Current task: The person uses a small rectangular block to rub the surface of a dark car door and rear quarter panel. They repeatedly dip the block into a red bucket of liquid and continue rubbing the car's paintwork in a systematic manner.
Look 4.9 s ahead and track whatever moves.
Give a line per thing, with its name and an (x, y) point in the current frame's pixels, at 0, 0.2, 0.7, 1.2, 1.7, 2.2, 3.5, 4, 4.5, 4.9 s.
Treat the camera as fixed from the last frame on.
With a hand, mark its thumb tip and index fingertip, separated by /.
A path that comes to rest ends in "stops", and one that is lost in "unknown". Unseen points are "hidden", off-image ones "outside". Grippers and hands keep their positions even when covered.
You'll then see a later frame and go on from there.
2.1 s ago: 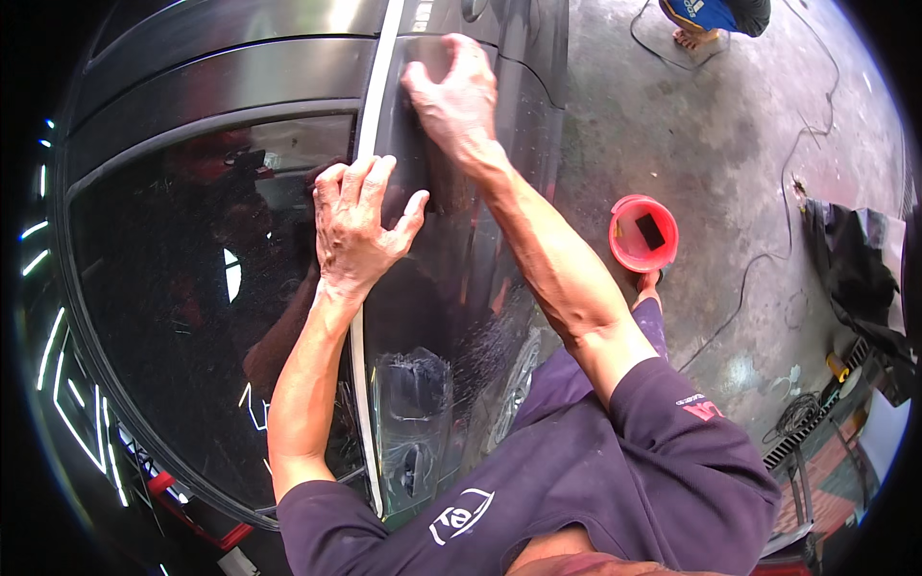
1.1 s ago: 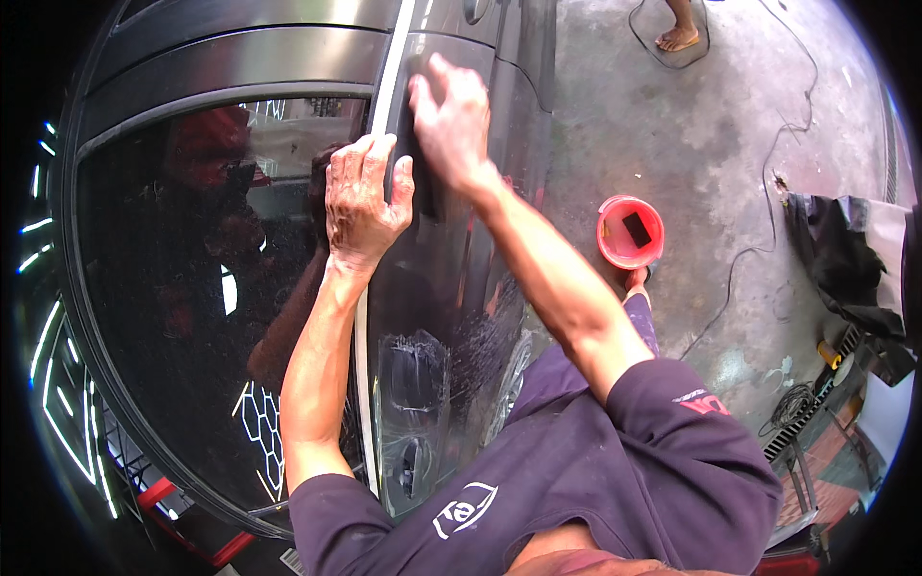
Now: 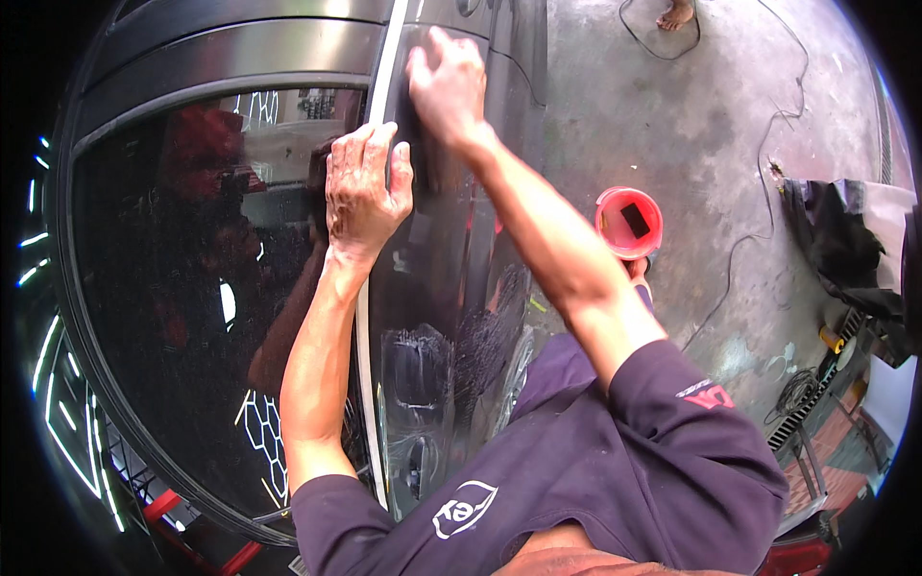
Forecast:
long dark sanding block: (434, 112) (422, 139) (445, 109) (467, 93) (452, 120) (435, 132) (472, 115) (443, 137) (463, 102) (438, 140)
black sandpaper piece: (431, 55) (418, 81) (443, 55) (457, 37) (445, 64) (428, 75) (475, 60) (444, 84) (463, 47) (439, 86)
right hand: (412, 53)/(434, 32) (404, 90)/(426, 65) (422, 58)/(447, 37) (438, 43)/(455, 25) (426, 67)/(446, 44) (418, 86)/(439, 62) (458, 60)/(476, 47) (433, 93)/(453, 71) (443, 54)/(463, 36) (425, 95)/(448, 70)

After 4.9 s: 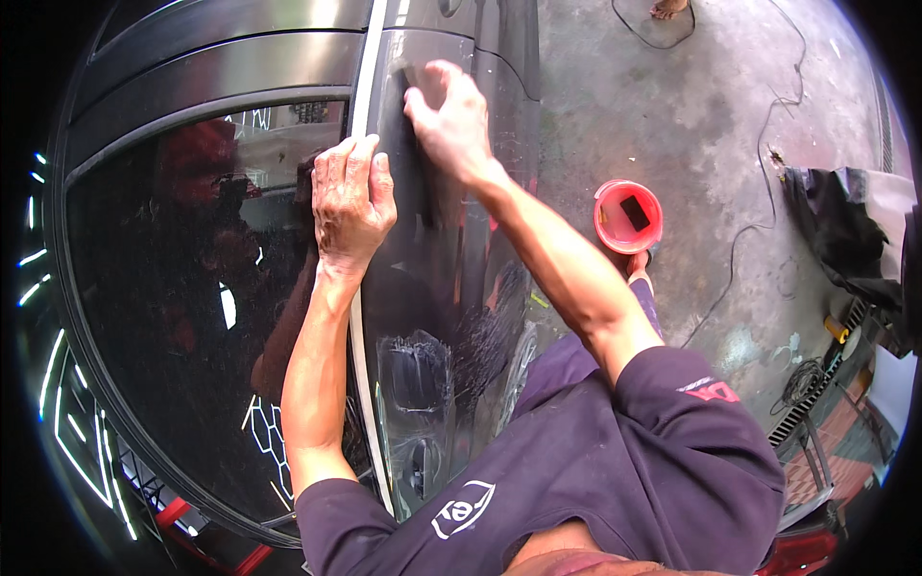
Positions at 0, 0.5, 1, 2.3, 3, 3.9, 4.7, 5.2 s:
long dark sanding block: (428, 141) (438, 96) (421, 139) (427, 110) (435, 94) (458, 101) (440, 138) (468, 94)
black sandpaper piece: (426, 85) (436, 32) (414, 82) (417, 58) (434, 29) (467, 40) (443, 80) (479, 37)
right hand: (412, 95)/(435, 68) (414, 38)/(440, 20) (396, 89)/(422, 62) (401, 60)/(426, 36) (416, 46)/(440, 27) (442, 48)/(465, 35) (439, 78)/(458, 62) (454, 46)/(473, 35)

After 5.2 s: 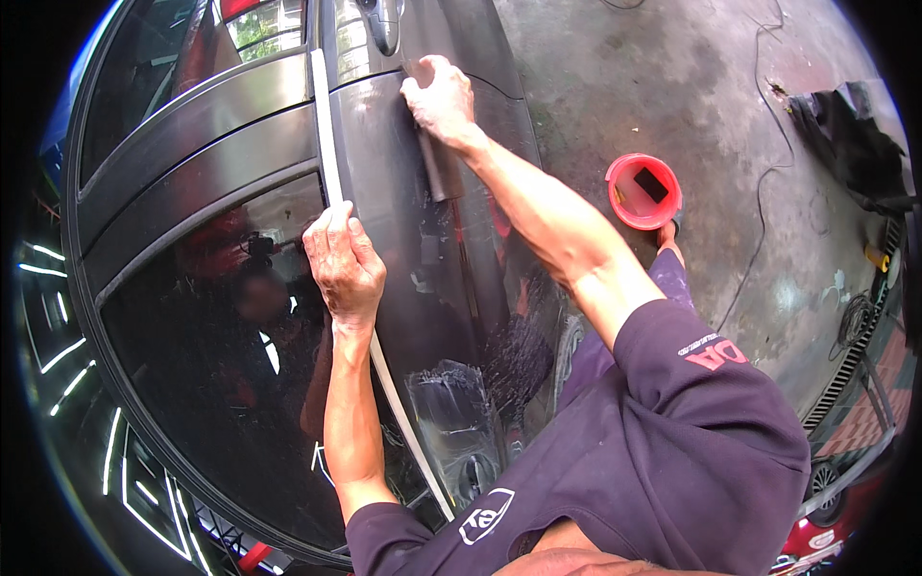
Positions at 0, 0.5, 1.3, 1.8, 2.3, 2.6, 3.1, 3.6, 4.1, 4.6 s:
long dark sanding block: (429, 132) (395, 158) (390, 198) (388, 153) (396, 184) (395, 192) (398, 155) (414, 164) (415, 169) (438, 136)
black sandpaper piece: (419, 73) (374, 99) (363, 148) (358, 93) (366, 131) (368, 141) (376, 98) (391, 105) (397, 112) (426, 79)
right hand: (398, 92)/(414, 73) (365, 105)/(386, 81) (350, 151)/(364, 117) (344, 119)/(361, 86) (347, 139)/(362, 104) (350, 144)/(365, 107) (363, 115)/(377, 90) (374, 117)/(393, 87) (385, 126)/(403, 99) (410, 92)/(426, 74)

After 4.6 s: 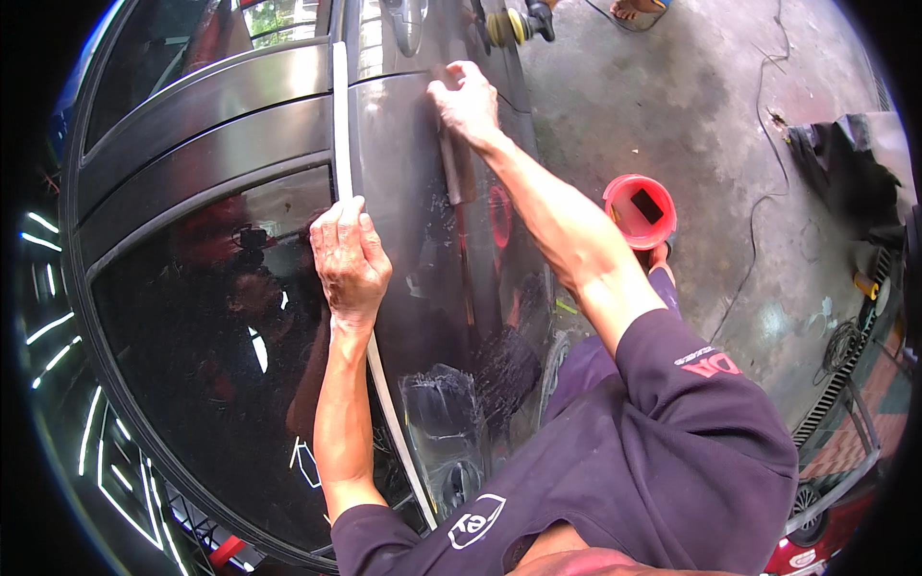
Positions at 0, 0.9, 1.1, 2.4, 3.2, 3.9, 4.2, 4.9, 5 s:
long dark sanding block: (452, 138) (581, 256) (611, 257) (686, 466) (654, 507) (587, 482) (572, 476) (549, 511) (551, 512)
black sandpaper piece: (447, 81) (559, 205) (592, 227) (670, 474) (621, 479) (572, 461) (560, 462) (543, 503) (545, 505)
left hand: (357, 219)/(356, 201) (567, 243)/(538, 233) (630, 265)/(604, 253) (669, 479)/(678, 463) (642, 512)/(635, 508) (585, 479)/(573, 480) (570, 474)/(552, 475) (543, 512)/(534, 505) (544, 514)/(537, 507)
right hand: (430, 92)/(447, 76) (558, 218)/(572, 173) (592, 239)/(594, 193) (685, 457)/(657, 478) (618, 480)/(618, 471) (566, 460)/(566, 458) (554, 463)/(551, 460) (465, 489)/(442, 458) (465, 486)/(443, 451)

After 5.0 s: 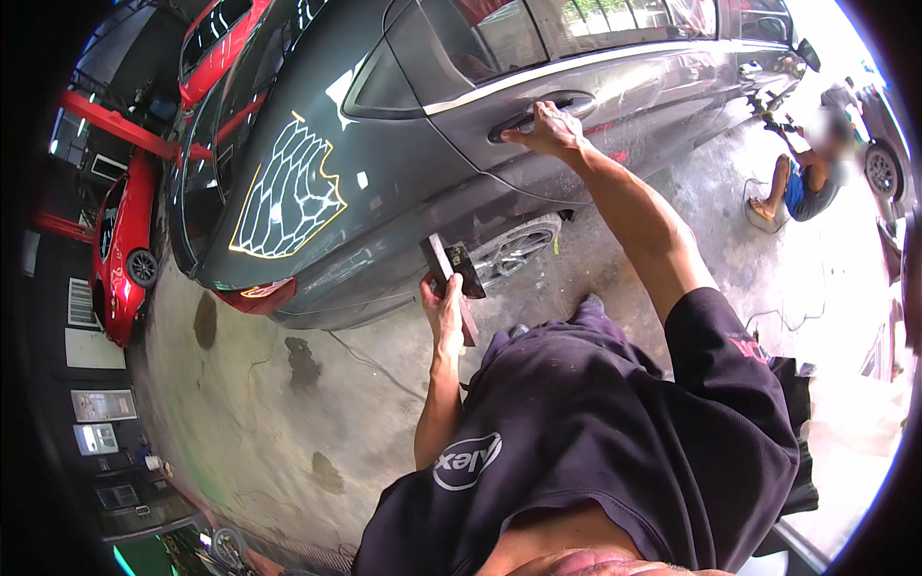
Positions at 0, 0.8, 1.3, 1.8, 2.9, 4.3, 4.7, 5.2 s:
long dark sanding block: (451, 289) (457, 293) (579, 256) (680, 268) (661, 249) (659, 243) (700, 243) (722, 233)
black sandpaper piece: (464, 271) (473, 274) (599, 243) (694, 275) (687, 265) (697, 260) (703, 259) (725, 217)
dark grey rear car door: (598, 95) (592, 99) (623, 72) stops
left hand: (456, 275)/(441, 271) (465, 277)/(449, 272) (593, 237)/(581, 240) (694, 253)/(680, 257) (676, 244)/(663, 250) (671, 241)/(657, 238) (705, 248)/(697, 233) (729, 236)/(715, 216)
right hand: (504, 137)/(538, 107) (514, 159)/(543, 124) (604, 284)/(603, 246) (699, 280)/(700, 274) (691, 267)/(688, 271) (698, 258)/(697, 262) (709, 254)/(702, 255) (727, 202)/(718, 210)

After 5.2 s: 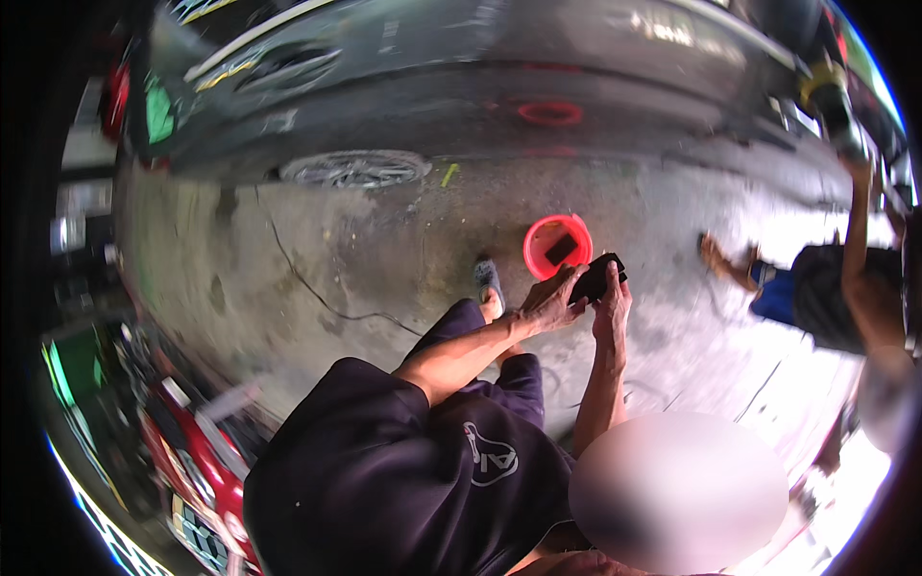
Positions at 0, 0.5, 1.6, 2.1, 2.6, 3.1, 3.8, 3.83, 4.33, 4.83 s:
long dark sanding block: (576, 292) (494, 177) (387, 42) (451, 39) (407, 37) (410, 35) (427, 19) (455, 15) (434, 16) (349, 32)
black sandpaper piece: (601, 276) (492, 152) (337, 37) (404, 26) (361, 30) (365, 28) (384, 12) (404, 2) (386, 11) (303, 36)
left hand: (585, 303)/(585, 264) (517, 175)/(472, 160) (370, 26)/(338, 37) (426, 21)/(388, 31) (380, 25)/(349, 40) (394, 22)/(356, 38) (389, 4)/(355, 21) outside/(381, 13) outside/(380, 13) (324, 21)/(297, 45)
right hand: (614, 261)/(603, 259) (478, 137)/(496, 140) outside outside outside outside outside outside outside outside

